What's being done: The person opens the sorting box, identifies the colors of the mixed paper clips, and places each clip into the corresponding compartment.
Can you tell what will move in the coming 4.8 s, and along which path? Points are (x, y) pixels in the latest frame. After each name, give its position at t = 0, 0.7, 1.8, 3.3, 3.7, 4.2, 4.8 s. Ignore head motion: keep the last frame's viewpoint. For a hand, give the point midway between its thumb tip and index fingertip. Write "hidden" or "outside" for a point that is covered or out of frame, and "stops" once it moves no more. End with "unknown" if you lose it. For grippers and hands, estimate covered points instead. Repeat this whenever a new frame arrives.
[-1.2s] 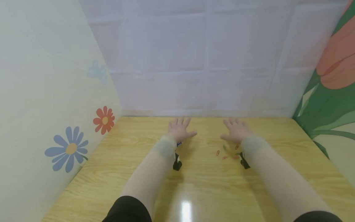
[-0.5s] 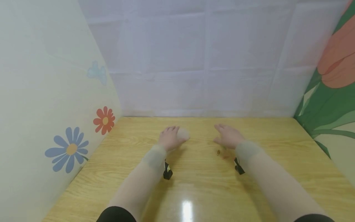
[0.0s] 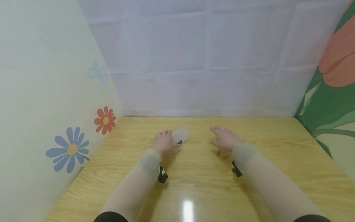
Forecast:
clear plastic sorting box with blue latch: (179, 136) (182, 137) (199, 141) (203, 143) stops
left hand: (170, 137) (172, 140) (188, 142) (190, 145) stops
right hand: (204, 135) (203, 136) (203, 139) (203, 146) (203, 146) (198, 147) (197, 148)

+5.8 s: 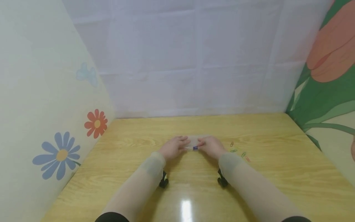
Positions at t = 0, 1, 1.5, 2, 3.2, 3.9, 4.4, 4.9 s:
right hand: (191, 147) (192, 148) (192, 149) (193, 152) (195, 145) (195, 145) (195, 142) (195, 139)

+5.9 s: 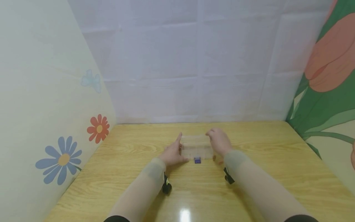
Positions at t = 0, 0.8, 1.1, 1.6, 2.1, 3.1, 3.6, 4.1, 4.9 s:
right hand: (201, 135) (200, 135) (200, 135) (200, 134) (198, 148) (198, 150) (200, 148) (213, 141) (228, 147)

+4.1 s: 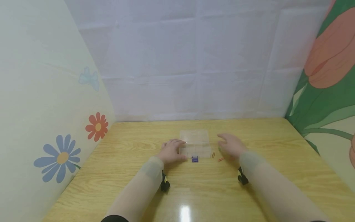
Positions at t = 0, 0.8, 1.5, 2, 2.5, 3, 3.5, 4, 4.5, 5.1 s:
yellow paper clip: hidden hidden (239, 152) (238, 152) (238, 153) (230, 146) (210, 142) (189, 145) (183, 147) hidden
right hand: (212, 138) (227, 145) (231, 153) (231, 153) (233, 153) (225, 146) (205, 141) (185, 144) (179, 147) (177, 147)

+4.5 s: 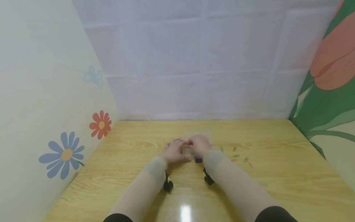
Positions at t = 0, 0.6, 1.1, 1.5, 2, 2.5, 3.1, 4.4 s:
right hand: (181, 146) (180, 147) (185, 145) (192, 143) (196, 144) (203, 143) (215, 143) (239, 145)

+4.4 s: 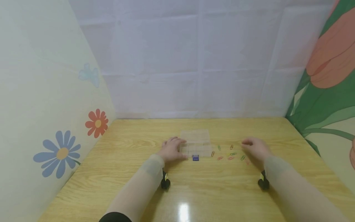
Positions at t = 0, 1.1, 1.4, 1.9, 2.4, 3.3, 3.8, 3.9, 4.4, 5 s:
green paper clip: (242, 158) (242, 158) (242, 157) (241, 157) (243, 155) (237, 148) (229, 145) (228, 145) (221, 143) (213, 142)
right hand: (236, 144) (237, 156) (237, 157) (238, 158) (238, 156) (233, 149) (225, 145) (224, 145) (217, 143) (210, 143)

